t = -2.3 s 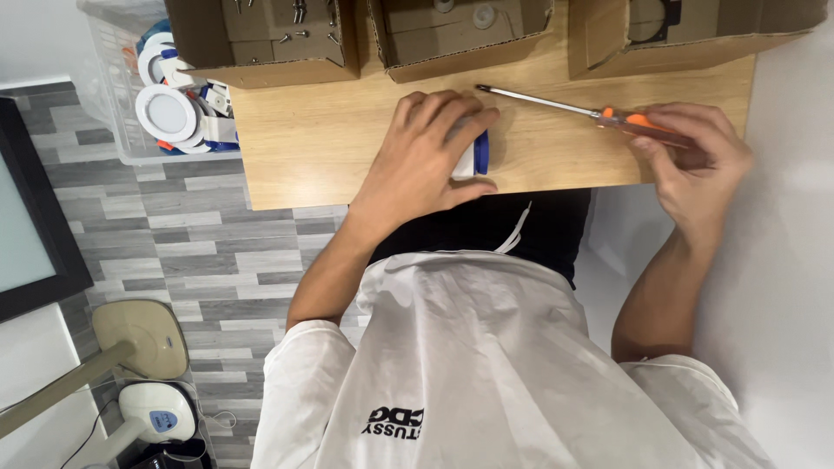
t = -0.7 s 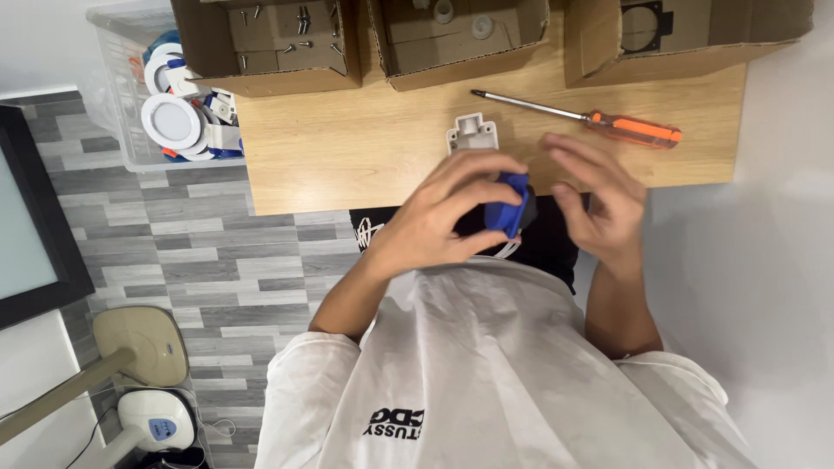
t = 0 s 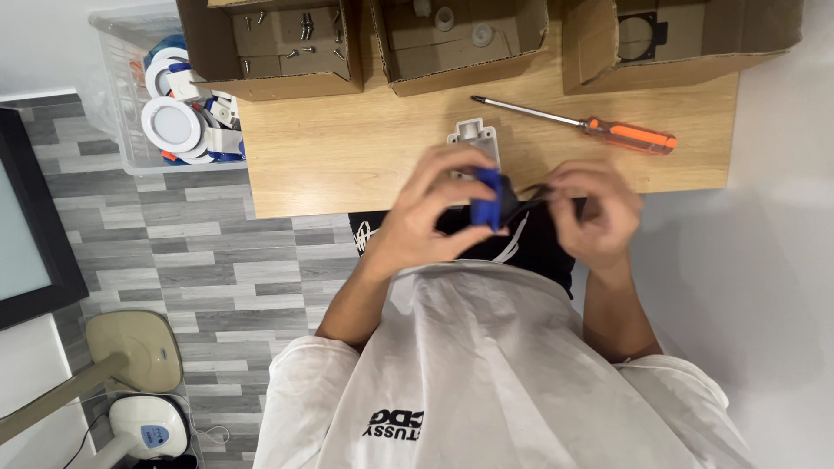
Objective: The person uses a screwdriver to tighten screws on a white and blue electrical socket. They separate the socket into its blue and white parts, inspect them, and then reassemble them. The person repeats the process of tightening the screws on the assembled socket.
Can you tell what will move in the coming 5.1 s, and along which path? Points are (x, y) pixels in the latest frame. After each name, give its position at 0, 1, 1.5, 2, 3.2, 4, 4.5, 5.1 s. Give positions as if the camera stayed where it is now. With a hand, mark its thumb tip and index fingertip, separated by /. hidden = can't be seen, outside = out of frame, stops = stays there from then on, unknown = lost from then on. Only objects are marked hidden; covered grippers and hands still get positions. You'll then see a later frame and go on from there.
orange-handled screwdriver: (579, 124) (571, 124) (575, 170) (542, 193) (529, 205) (520, 213) stops
blue socket with flip lid and black back: (491, 199) (427, 160) (432, 164) (438, 169) (432, 169) (435, 178) (422, 169) (435, 172)
black rubber gasket: (529, 199) (635, 42) stops
left hand: (500, 229)/(494, 190) (394, 159)/(427, 139) (411, 155)/(438, 145) (427, 160)/(448, 148) (421, 150)/(445, 149) (425, 153)/(450, 155) (410, 148)/(436, 144) (424, 151)/(449, 147)
right hand: (554, 178)/(557, 177) (565, 124)/(564, 110) (584, 172)/(572, 161) (545, 191)/(535, 185) (522, 204)/(511, 191) (508, 212)/(498, 204) (521, 204)/(519, 195) (514, 206)/(513, 198)

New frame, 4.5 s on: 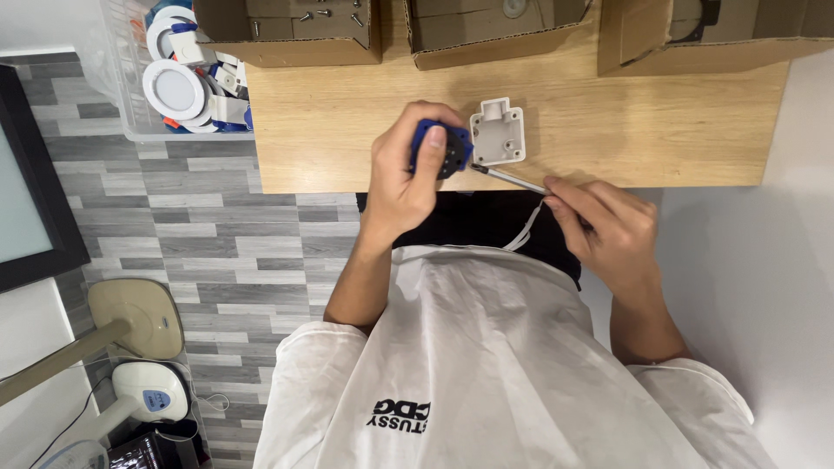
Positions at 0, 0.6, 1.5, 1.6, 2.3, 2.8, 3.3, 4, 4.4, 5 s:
orange-handled screwdriver: (553, 195) (547, 198) (536, 205) (533, 214) (636, 119) (626, 110) (638, 115) stops
blue socket with flip lid and black back: (446, 150) (460, 154) (457, 161) (457, 167) (386, 191) (361, 212) (383, 235) (442, 254) (457, 261) (481, 259)
left hand: (434, 125)/(462, 123) (450, 130)/(476, 127) (446, 137)/(471, 139) (446, 144)/(471, 146) (352, 176)/(393, 170) (348, 244)/(343, 175) (384, 278)/(378, 196) (439, 293)/(450, 219) (426, 248)/(483, 227) (459, 270)/(492, 220)
right hand: (545, 192)/(543, 183) (538, 193)/(537, 186) (528, 203)/(524, 193) (523, 212)/(516, 203) (636, 117)/(625, 113) (617, 107)/(609, 103) (619, 115)/(623, 111) (537, 236)/(544, 220) (455, 281)/(470, 248) (474, 279)/(497, 244)

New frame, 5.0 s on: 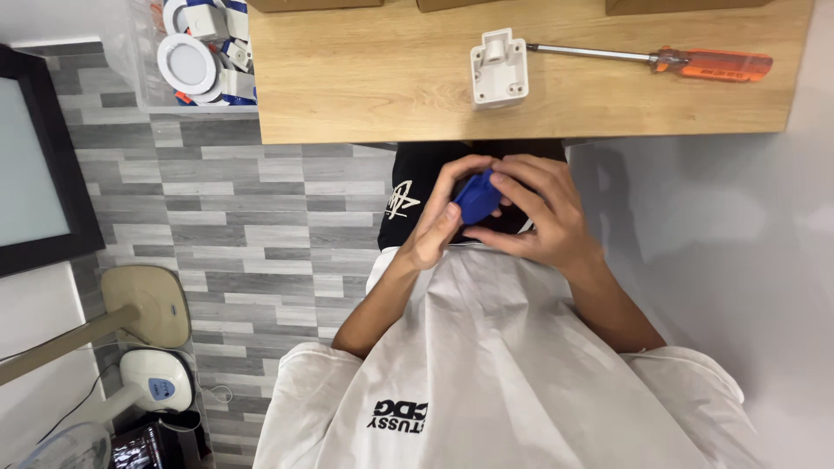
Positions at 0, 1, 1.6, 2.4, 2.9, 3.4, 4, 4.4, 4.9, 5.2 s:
blue socket with flip lid and black back: (477, 198) (500, 154) (455, 176) (484, 168) (497, 156) (490, 155) (503, 158) (508, 145) (508, 150) (504, 142)
left hand: (453, 206)/(489, 161) (478, 140)/(509, 110) (427, 153)/(467, 137) (459, 136)/(503, 130) (481, 139)/(517, 104) (507, 177)/(504, 105) (515, 186)/(500, 100) (507, 165)/(505, 111) (510, 174)/(496, 102) (500, 153)/(498, 106)
right hand: (469, 222)/(492, 176) (485, 174)/(498, 143) (472, 216)/(485, 144) (514, 207)/(520, 148) (481, 188)/(511, 141) (530, 170)/(539, 123) (532, 167)/(535, 140) (534, 172)/(538, 134) (528, 177)/(539, 134) (526, 170)/(532, 128)

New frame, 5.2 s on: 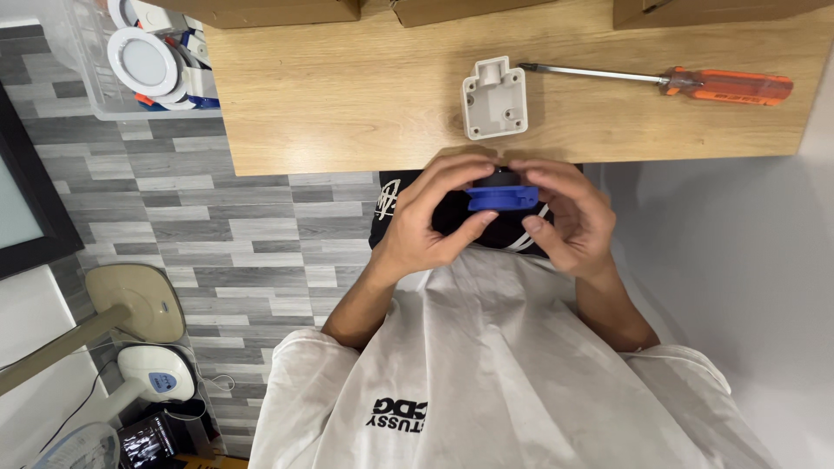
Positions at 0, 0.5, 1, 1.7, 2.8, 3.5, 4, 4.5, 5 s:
blue socket with flip lid and black back: (502, 193) (504, 192) (503, 192) (510, 193) (479, 218) hidden hidden hidden hidden
left hand: (499, 212)/(496, 164) (507, 222)/(495, 161) (503, 217)/(497, 168) (501, 218)/(502, 181) (499, 237)/(495, 184) unknown
right hand: (525, 215)/(531, 171) (526, 208)/(531, 168) (524, 206)/(531, 163) (526, 206)/(537, 158) (535, 199)/(546, 179) (584, 125)/(602, 101) (584, 120)/(599, 100) (585, 124)/(597, 107) (579, 124)/(591, 104)

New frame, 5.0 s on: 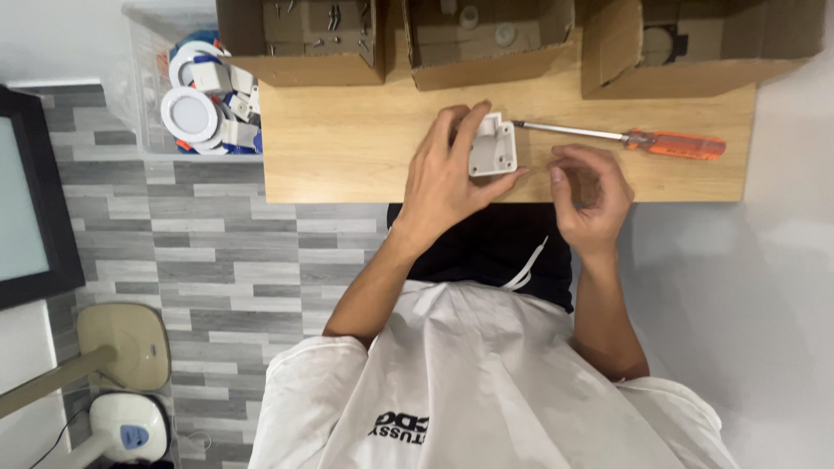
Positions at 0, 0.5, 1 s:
white socket housing: (493, 147) (510, 174) (509, 179)
left hand: (521, 175)/(486, 104) (520, 213)/(502, 137) (511, 210)/(495, 134)
right hand: (559, 166)/(567, 150) (557, 192)/(552, 141) (518, 207)/(553, 154)

